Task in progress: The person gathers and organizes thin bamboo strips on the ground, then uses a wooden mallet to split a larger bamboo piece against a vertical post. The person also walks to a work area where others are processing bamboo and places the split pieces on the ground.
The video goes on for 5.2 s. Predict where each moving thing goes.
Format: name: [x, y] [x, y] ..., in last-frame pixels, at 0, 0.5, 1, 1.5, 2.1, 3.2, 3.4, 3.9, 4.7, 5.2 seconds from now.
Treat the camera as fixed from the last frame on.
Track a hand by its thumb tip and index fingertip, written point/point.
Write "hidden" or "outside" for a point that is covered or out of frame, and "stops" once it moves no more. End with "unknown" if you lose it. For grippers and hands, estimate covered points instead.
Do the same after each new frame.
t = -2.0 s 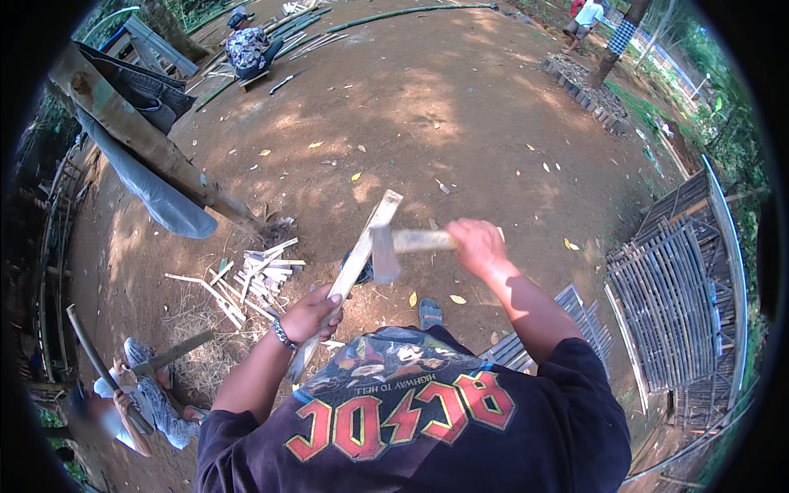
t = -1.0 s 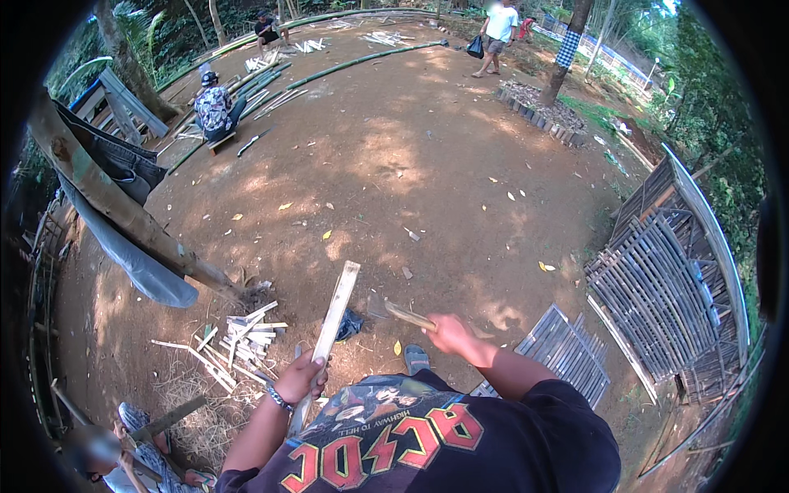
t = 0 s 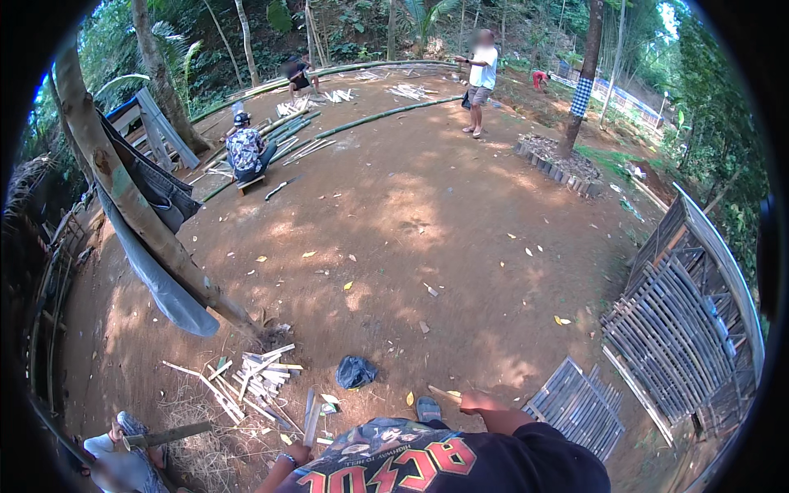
flat split bamboo strip: [312, 423] [300, 467] [304, 420] [330, 418] [337, 378] [231, 333] [191, 305] [153, 279] [157, 271] [158, 272]
wooden-handled hatchet: [449, 396] [470, 408] [449, 238] [458, 279] [465, 313] [394, 305] [364, 314] [268, 310] [172, 220] [168, 218]
left hand: [306, 447]/[304, 448] [309, 471]/[308, 471] [297, 443]/[296, 442] [333, 433]/[330, 434] [339, 408]/[334, 406] [246, 363]/[241, 352] [198, 328]/[200, 317] [157, 300]/[158, 289] [162, 292]/[165, 287] [164, 292]/[167, 285]
right hand: [461, 410]/[464, 409] [481, 424]/[485, 424] [468, 269]/[470, 237] [519, 415]/[518, 413] [478, 330]/[478, 329] [411, 321]/[412, 319] [376, 327]/[377, 322] [278, 325]/[282, 320] [175, 238]/[174, 238] [173, 237]/[173, 236]

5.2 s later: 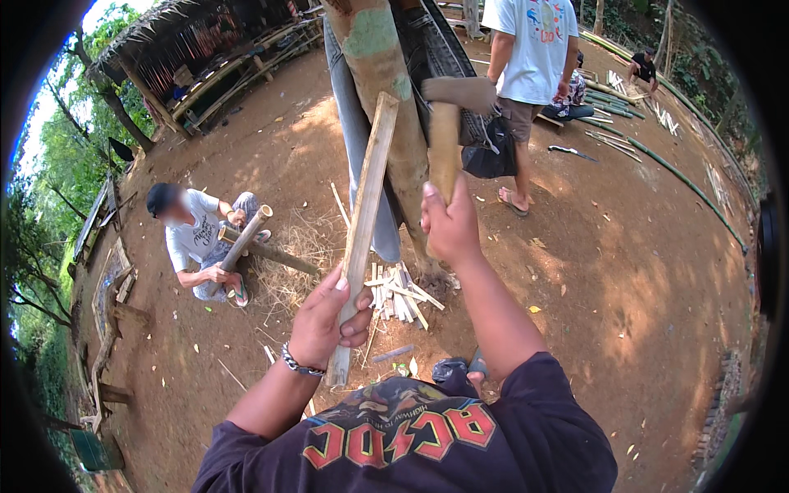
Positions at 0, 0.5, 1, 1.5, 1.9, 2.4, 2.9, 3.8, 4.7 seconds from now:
flat split bamboo strip: [361, 234] [360, 235] [361, 234] [361, 232] [362, 222] [365, 222] [371, 220] [361, 227] [374, 209]
wooden-handled hatchet: [444, 148] [464, 144] [437, 141] [473, 153] [480, 139] [558, 135] [505, 138] [441, 148] [490, 152]
left hand: [346, 283]/[361, 261] [347, 281]/[363, 263] [350, 282]/[364, 266] [349, 281]/[364, 262] [350, 269]/[365, 254] [351, 269]/[367, 259] [356, 268]/[372, 256] [352, 270]/[367, 253] [360, 248]/[379, 237]
right hand: [431, 185]/[434, 177] [439, 180]/[443, 175] [439, 176]/[444, 164] [446, 189]/[451, 177] [461, 174]/[466, 161] [495, 146]/[497, 130] [482, 159]/[486, 146] [442, 176]/[445, 167] [462, 187]/[468, 176]

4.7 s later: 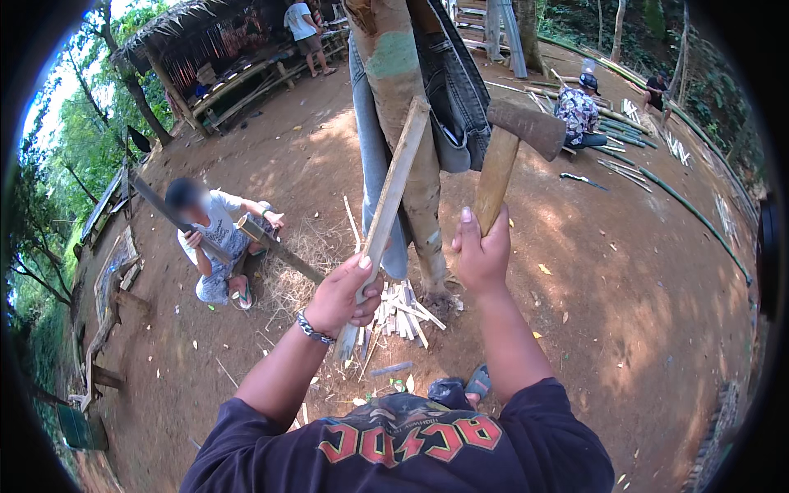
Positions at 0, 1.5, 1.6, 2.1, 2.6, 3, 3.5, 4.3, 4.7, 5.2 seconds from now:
flat split bamboo strip: [381, 227] [381, 222] [383, 223] [393, 237] [386, 265] [381, 236] [388, 236] [388, 236] [371, 219] [367, 218]
wooden-handled hatchet: [496, 179] [488, 188] [457, 182] [434, 193] [492, 213] [495, 220] [517, 168] [446, 177] [478, 177] [436, 152]
left hand: [365, 262]/[384, 254] [361, 259]/[387, 253] [362, 259]/[387, 252] [372, 254]/[398, 258] [368, 297]/[386, 301] [381, 271]/[382, 277] [395, 276]/[389, 272] [392, 275]/[385, 264] [374, 254]/[373, 247] [365, 245]/[373, 251]
right hand: [466, 211]/[474, 201] [465, 198]/[460, 190] [448, 198]/[443, 188] [423, 220]/[415, 209] [471, 249]/[477, 232] [474, 256]/[479, 240] [475, 196]/[486, 178] [443, 207]/[450, 199] [458, 211]/[467, 194] [439, 179]/[448, 158]

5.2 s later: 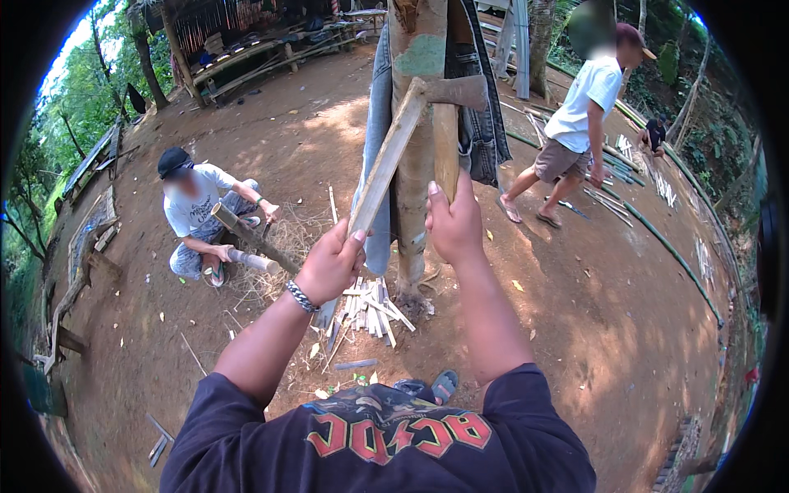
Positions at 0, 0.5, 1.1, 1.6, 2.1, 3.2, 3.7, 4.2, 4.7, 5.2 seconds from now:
flat split bamboo strip: [367, 207] [365, 206] [370, 206] [369, 208] [388, 237] [336, 344] [330, 359] [377, 371] [504, 344] [599, 315]
wooden-handled hatchet: [446, 154] [493, 146] [503, 164] [441, 177] [486, 266] [385, 307] [398, 320] [437, 338] [564, 324] [640, 309]
left hand: [362, 233]/[368, 240] [359, 235]/[366, 245] [361, 233]/[367, 242] [363, 236]/[367, 244] [344, 282]/[340, 276] [317, 372]/[312, 351] [346, 369]/[345, 351] [388, 381]/[390, 366] [504, 355]/[502, 343] [599, 318]/[595, 316]
right hand: [446, 180]/[456, 162] [463, 178]/[481, 156] [483, 182]/[495, 165] [432, 208]/[442, 197] [455, 283]/[465, 276] [362, 328]/[367, 315] [391, 346]/[387, 334] [424, 358]/[425, 352] [555, 340]/[548, 340] [630, 316]/[627, 312]

